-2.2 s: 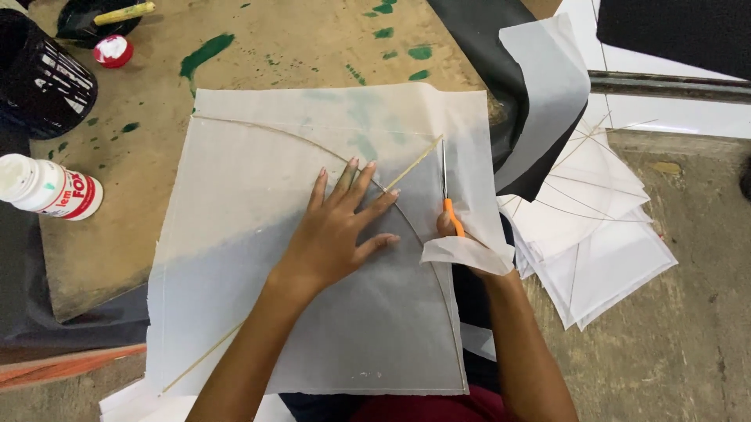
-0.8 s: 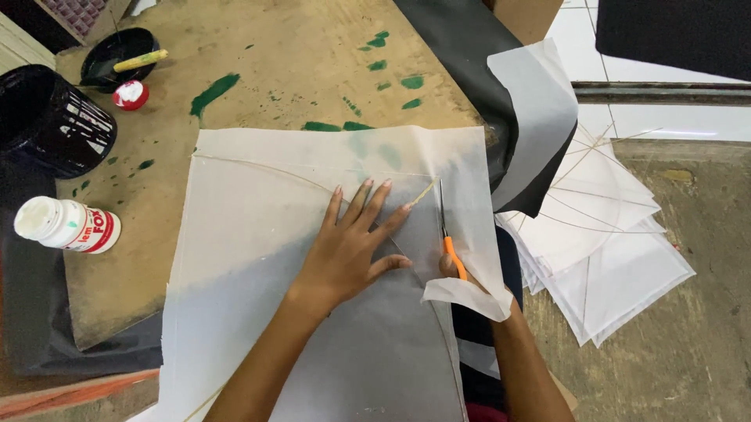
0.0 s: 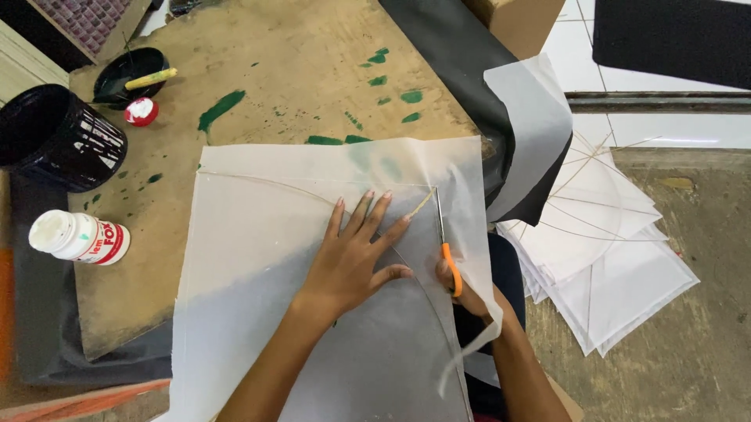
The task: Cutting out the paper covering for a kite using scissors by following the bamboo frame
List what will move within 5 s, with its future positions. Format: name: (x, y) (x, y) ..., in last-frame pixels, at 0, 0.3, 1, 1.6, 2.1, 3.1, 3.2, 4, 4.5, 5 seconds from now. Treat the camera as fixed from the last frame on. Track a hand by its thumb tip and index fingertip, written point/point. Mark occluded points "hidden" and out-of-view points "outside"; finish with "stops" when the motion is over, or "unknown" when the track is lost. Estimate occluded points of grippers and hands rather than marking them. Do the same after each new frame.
orange-handled scissors: (446, 249) (447, 247) (446, 250) (446, 245) (443, 235) (450, 226) (451, 228) (462, 220) stops
white paper kite with bamboo frame: (325, 293) (323, 294) (326, 303) (325, 305) (324, 307) (319, 302) (319, 302) (307, 293) stops
left hand: (415, 272)/(410, 218) (414, 273)/(409, 219) (413, 282)/(407, 229) (412, 284)/(406, 232) (409, 284)/(405, 229) (407, 288)/(404, 234) (406, 287)/(404, 234) (401, 288)/(402, 239) (399, 288)/(399, 243) (412, 266)/(404, 212)
right hand: (453, 263)/(429, 265) (445, 258)/(426, 259) (447, 277)/(433, 266) (447, 265)/(440, 272) (458, 249)/(445, 240) (445, 242)/(462, 265) (446, 242)/(464, 269) (463, 233)/(453, 251) (458, 226)/(451, 250) (461, 225)/(445, 255)

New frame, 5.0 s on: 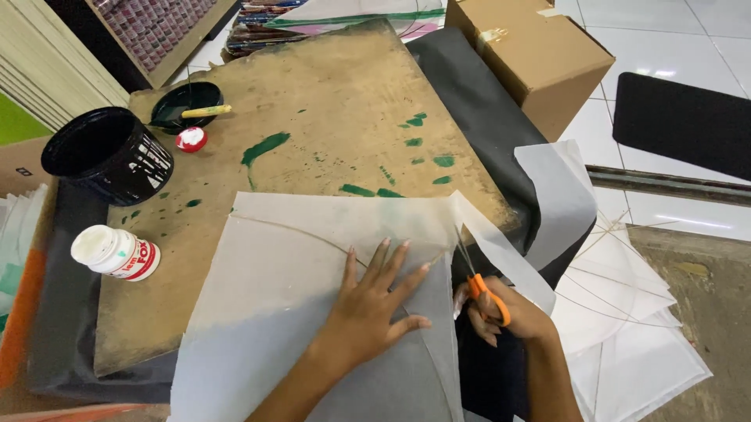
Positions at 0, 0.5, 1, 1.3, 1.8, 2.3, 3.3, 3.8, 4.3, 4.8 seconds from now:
orange-handled scissors: (476, 279) (478, 261) (474, 255) (469, 254) (478, 252) (471, 247) (473, 242) (511, 234) (525, 298) (551, 274)
white paper kite with bamboo frame: (323, 335) (317, 330) (312, 322) (305, 319) (309, 322) (309, 321) (310, 320) (310, 321) (326, 305) (343, 265)
left hand: (428, 323)/(426, 268) (425, 329)/(428, 280) (425, 331)/(430, 283) (423, 333)/(429, 287) (419, 333)/(428, 287) (419, 334)/(427, 287) (420, 333)/(426, 287) (418, 329)/(424, 279) (428, 286)/(421, 239) (441, 259)/(444, 215)
right hand: (480, 290)/(460, 314) (473, 282)/(483, 303) (473, 273)/(484, 293) (472, 273)/(484, 299) (488, 264)/(475, 296) (477, 252)/(473, 292) (489, 243)/(478, 289) (549, 250)/(482, 278) (539, 320)/(484, 307) (572, 298)/(503, 281)

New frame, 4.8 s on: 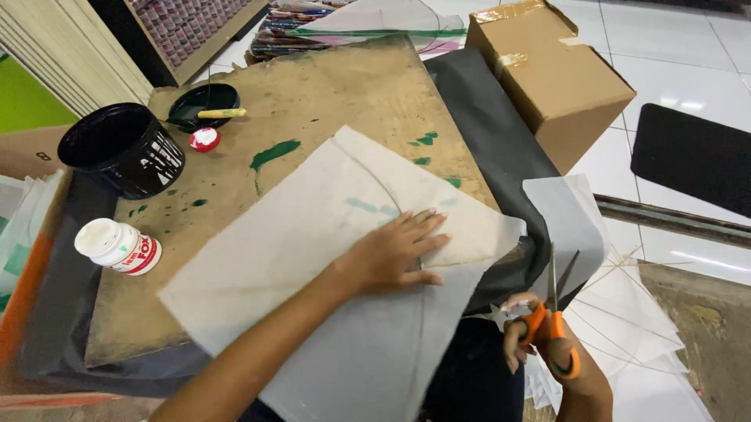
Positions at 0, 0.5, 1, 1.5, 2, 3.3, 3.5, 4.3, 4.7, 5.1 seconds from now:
orange-handled scissors: (552, 312) (531, 317) (518, 331) (453, 353) (444, 345) (428, 316) stops
white paper kite with bamboo frame: (340, 279) (339, 247) (342, 213) (333, 205) stops
left hand: (440, 284)/(447, 237) (425, 280)/(411, 223) (380, 275)/(403, 228) (406, 270)/(409, 239) (410, 297)/(417, 264) (405, 299)/(412, 274) stops
right hand: (571, 341)/(502, 313) (546, 339)/(484, 321) (534, 357)/(476, 341) (466, 372)/(425, 378) (452, 361)/(417, 369) (417, 321)/(404, 348) (417, 319)/(406, 348) (417, 321)/(406, 350) (419, 318)/(404, 345) (414, 315)/(406, 353)

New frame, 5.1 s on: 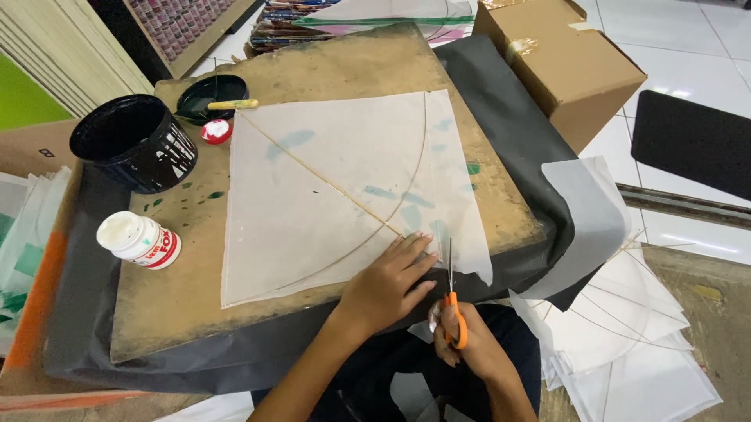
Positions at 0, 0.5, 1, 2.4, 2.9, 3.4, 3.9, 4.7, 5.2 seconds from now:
right hand: (441, 298)/(433, 336) (441, 303)/(440, 336) (438, 299)/(448, 336) (447, 295)/(430, 323) (444, 296)/(432, 326) (444, 296)/(435, 325) (441, 298)/(439, 326) (434, 300)/(461, 332) (443, 298)/(440, 328)

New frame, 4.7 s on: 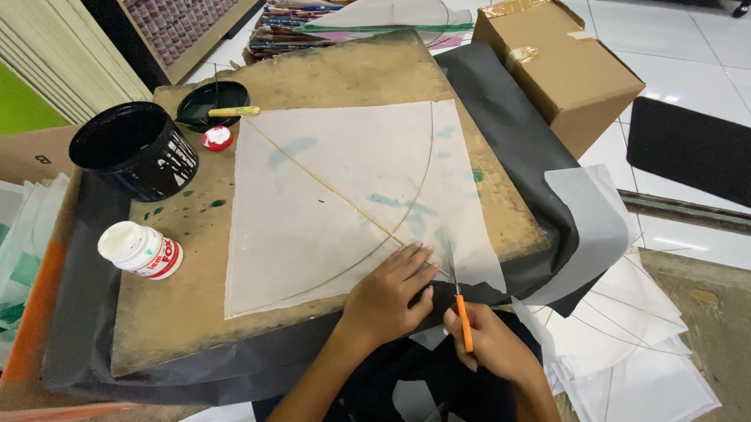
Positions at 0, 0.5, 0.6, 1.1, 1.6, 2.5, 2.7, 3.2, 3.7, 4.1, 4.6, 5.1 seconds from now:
right hand: (439, 308)/(467, 341) (448, 306)/(445, 337) (451, 306)/(443, 336) (450, 301)/(444, 335) (448, 304)/(455, 342) (442, 297)/(456, 329) (443, 297)/(455, 331) (445, 298)/(447, 335) (447, 293)/(449, 332) (445, 290)/(451, 332) (444, 291)/(444, 330) (446, 284)/(446, 328)

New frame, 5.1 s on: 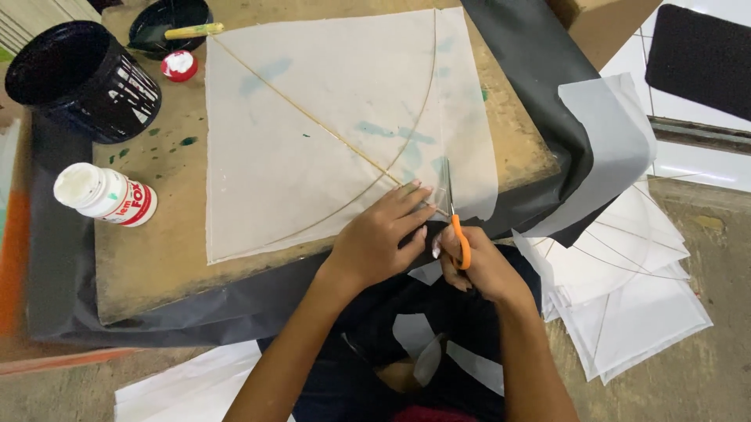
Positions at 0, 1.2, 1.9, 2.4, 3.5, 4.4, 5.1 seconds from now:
white paper kite with bamboo frame: (344, 131) (345, 137) (343, 141) (343, 141) (345, 151) (344, 165) (342, 173)
left hand: (423, 229)/(437, 207) (418, 219)/(432, 201) (424, 232)/(434, 202) (422, 235)/(435, 208) (424, 250)/(437, 225) (426, 263)/(442, 237) (423, 263)/(439, 241)

